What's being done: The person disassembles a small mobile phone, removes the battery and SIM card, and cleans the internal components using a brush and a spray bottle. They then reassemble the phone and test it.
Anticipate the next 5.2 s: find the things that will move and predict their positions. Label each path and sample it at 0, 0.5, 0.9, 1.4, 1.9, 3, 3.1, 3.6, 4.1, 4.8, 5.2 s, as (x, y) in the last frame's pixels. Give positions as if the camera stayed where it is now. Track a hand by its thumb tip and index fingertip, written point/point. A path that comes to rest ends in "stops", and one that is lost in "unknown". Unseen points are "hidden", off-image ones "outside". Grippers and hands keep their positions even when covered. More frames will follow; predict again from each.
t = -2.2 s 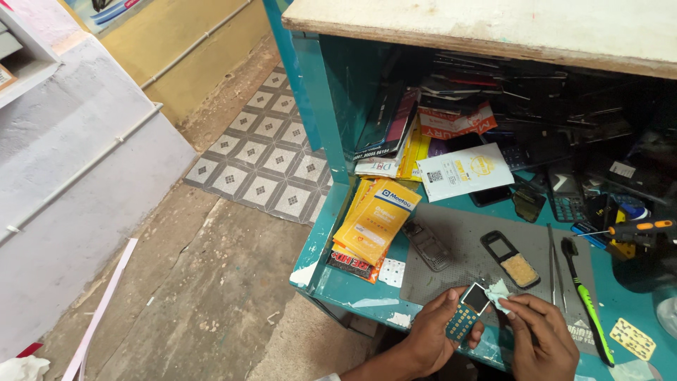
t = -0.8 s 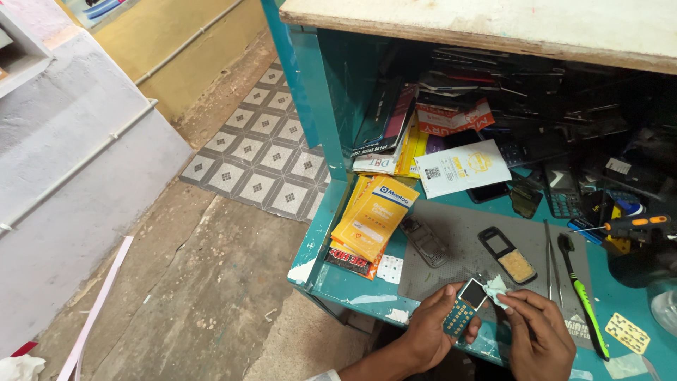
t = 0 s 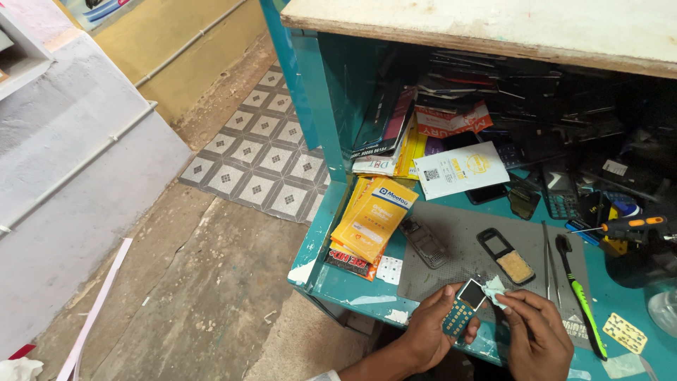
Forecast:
pale blue cleaning cloth: (494, 290) (494, 290) (497, 291) (498, 291) (499, 301) (630, 313) stops
green and black toothbrush: (580, 295) (580, 295) (580, 295) (580, 295) (580, 295) (580, 295) (585, 297) (606, 363) (536, 371) (522, 343) (515, 349)
left hand: (446, 285)/(477, 288) (446, 284)/(478, 288) (445, 284)/(476, 286) (443, 285)/(474, 286) (442, 290)/(473, 295) (433, 295)/(466, 298) (433, 294)/(466, 297) (443, 292)/(478, 293) (443, 291)/(480, 294) (438, 285)/(480, 288) (437, 286)/(480, 287)
right hand: (508, 311)/(502, 296) (507, 311)/(501, 296) (509, 309)/(503, 296) (510, 310)/(506, 295) (515, 312)/(512, 299) (619, 354)/(631, 342) (600, 337)/(610, 324) outside/(611, 371) (509, 363)/(504, 339) (464, 321)/(474, 322) (463, 320)/(477, 323)

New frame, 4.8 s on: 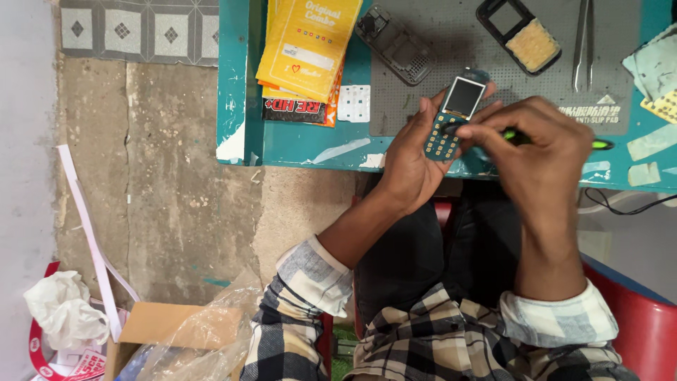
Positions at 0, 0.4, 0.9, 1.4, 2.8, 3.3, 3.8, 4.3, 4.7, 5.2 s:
green phone circuit board with screen: (456, 115) (457, 111) (450, 109) (447, 106) (449, 108) (450, 105) (445, 106) (443, 108) (455, 117) (457, 118)
green and black toothbrush: (524, 138) (513, 147) (503, 139) (494, 137) (534, 121) (510, 135) (500, 134) (499, 143) (584, 115) (558, 98)
left hand: (418, 96)/(474, 83) (417, 98)/(473, 82) (409, 95)/(464, 78) (411, 92)/(458, 79) (423, 96)/(464, 87) (424, 97)/(466, 84) (402, 95)/(458, 82) (398, 94)/(459, 83) (426, 104)/(466, 111) (434, 103)/(461, 117)
right hand: (454, 132)/(467, 130) (453, 131)/(470, 130) (446, 120)/(462, 116) (445, 121)/(463, 119) (460, 129)/(473, 127) (435, 145)/(461, 135) (442, 124)/(461, 124) (438, 123)/(456, 122) (513, 95)/(531, 107) (496, 76)/(517, 85)

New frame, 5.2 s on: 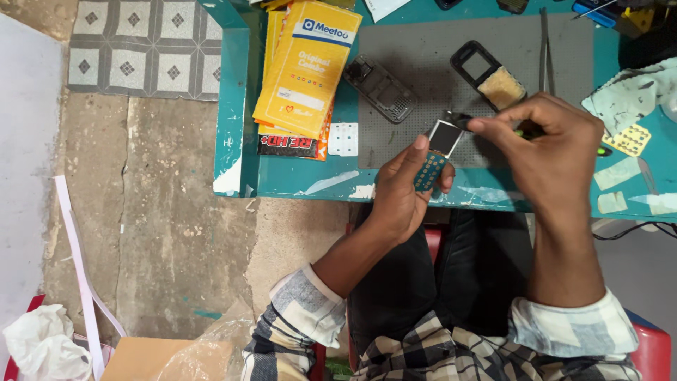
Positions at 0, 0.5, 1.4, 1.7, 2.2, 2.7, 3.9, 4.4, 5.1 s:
green phone circuit board with screen: (439, 152) (429, 151) (445, 157) (449, 161) (455, 169) (453, 167) (462, 165) (460, 158) (466, 156)
green and black toothbrush: (529, 134) (550, 144) (565, 127) (567, 128) (581, 116) (582, 118) (546, 124) (616, 102) (579, 102)
left hand: (417, 139)/(443, 151) (404, 136)/(432, 152) (423, 140)/(447, 160) (429, 143)/(451, 162) (438, 150)/(460, 166) (437, 147)/(457, 168) (469, 177)/(479, 156) (462, 172)/(474, 152) (449, 172)/(450, 132)
right hand: (472, 116)/(491, 123) (490, 132)/(507, 138) (479, 174)/(503, 154) (485, 179)/(506, 155) (495, 172)/(518, 146) (485, 171)/(513, 148) (473, 148)/(498, 128) (567, 96)/(584, 94) (463, 185)/(473, 158)

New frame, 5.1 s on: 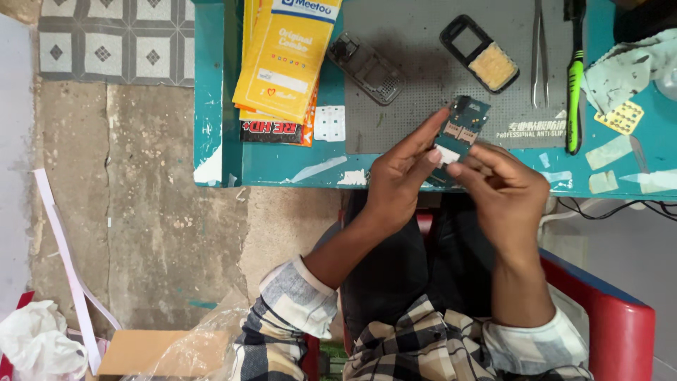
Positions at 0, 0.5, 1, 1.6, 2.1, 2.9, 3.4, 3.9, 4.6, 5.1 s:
green phone circuit board with screen: (457, 138) (463, 145) (440, 165) (447, 168) (443, 162) (393, 146) stops
metal tweezers: (540, 51) (540, 51) (540, 51) (540, 51) (540, 51) (550, 37) (504, 184) (430, 227) (423, 232) (409, 240)
small shield cover with white label: (447, 156) (459, 165) (444, 183) (451, 187) (446, 183) (397, 163) stops
left hand: (440, 154)/(440, 113) (441, 165)/(441, 133) (444, 155)/(444, 126) (430, 148)/(447, 129) (403, 138)/(454, 128) (355, 122)/(412, 118) (360, 120)/(414, 124) (352, 122)/(411, 125) (357, 118)/(413, 123) (357, 117)/(410, 124)
right hand: (454, 168)/(464, 139) (473, 168)/(479, 148) (458, 181)/(461, 165) (465, 180)/(467, 163) (463, 174)/(465, 157) (528, 70)/(551, 62) (517, 186)/(530, 169) (422, 211)/(430, 206) (414, 220)/(418, 205) (404, 216)/(405, 210)

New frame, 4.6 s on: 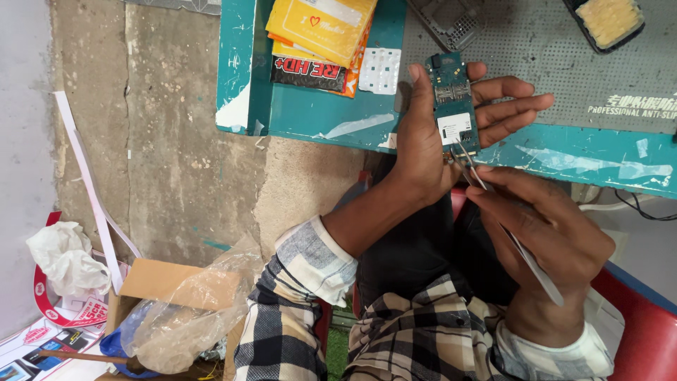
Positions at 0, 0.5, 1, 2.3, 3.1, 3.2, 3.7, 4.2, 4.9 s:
green phone circuit board with screen: (453, 106) (450, 105) (450, 102) (479, 108) (504, 148) (505, 150) (488, 146) (480, 123) (484, 124)
metal tweezers: (510, 228) (483, 232) (483, 223) (522, 228) (578, 224) (579, 223) (593, 221) (582, 227) (595, 205)
small shield cover with white label: (455, 128) (452, 126) (451, 125) (477, 137) (477, 151) (477, 153) (477, 163) (465, 146) (468, 147)
left hand: (412, 67)/(480, 80) (410, 66)/(474, 82) (412, 65)/(477, 82) (458, 96)/(506, 93) (474, 150)/(544, 142) (471, 155)/(542, 150) (454, 117)/(531, 147) (454, 67)/(506, 127) (464, 67)/(511, 130)
right hand: (465, 198)/(475, 183) (452, 192)/(456, 185) (459, 198)/(467, 195) (492, 203)/(509, 193) (533, 203)/(601, 175) (534, 204)/(602, 170) (554, 206)/(587, 194) (529, 195)/(560, 187) (543, 177)/(573, 164)

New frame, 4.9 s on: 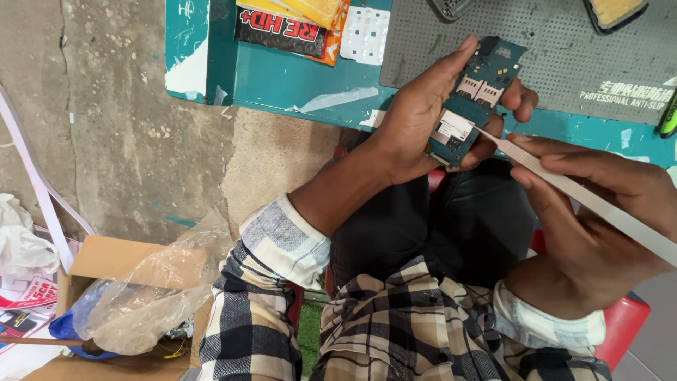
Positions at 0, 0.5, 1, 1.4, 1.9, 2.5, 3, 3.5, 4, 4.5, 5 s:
green phone circuit board with screen: (473, 104) (477, 105) (476, 104) (478, 104) (475, 104) (477, 97) (477, 92) (469, 87) (472, 83) (461, 80) (465, 82)
metal tweezers: (582, 197) (585, 199) (584, 192) (583, 194) (583, 174) (579, 204) (539, 224) (519, 222) (522, 218) (496, 212) (512, 203)
small shield cover with white label: (454, 128) (456, 130) (455, 128) (456, 128) (454, 127) (460, 121) (464, 119) (461, 114) (467, 113) (458, 108) (464, 111)
left hand: (457, 37)/(500, 112) (463, 43)/(508, 114) (461, 42)/(506, 112) (463, 43)/(508, 110) (466, 38)/(503, 108) (458, 34)/(511, 99) (457, 36)/(512, 90) (438, 36)/(508, 75) (440, 40)/(513, 75) (424, 39)/(498, 70) (421, 44)/(499, 68)
right hand: (527, 163)/(560, 151) (522, 172)/(552, 147) (528, 170)/(549, 150) (524, 175)/(542, 153) (525, 152)/(550, 140) (525, 175)/(548, 170) (496, 172)/(508, 173) (491, 177)/(509, 184) (487, 169)/(504, 169) (469, 166)/(481, 174) (491, 170)/(503, 170)

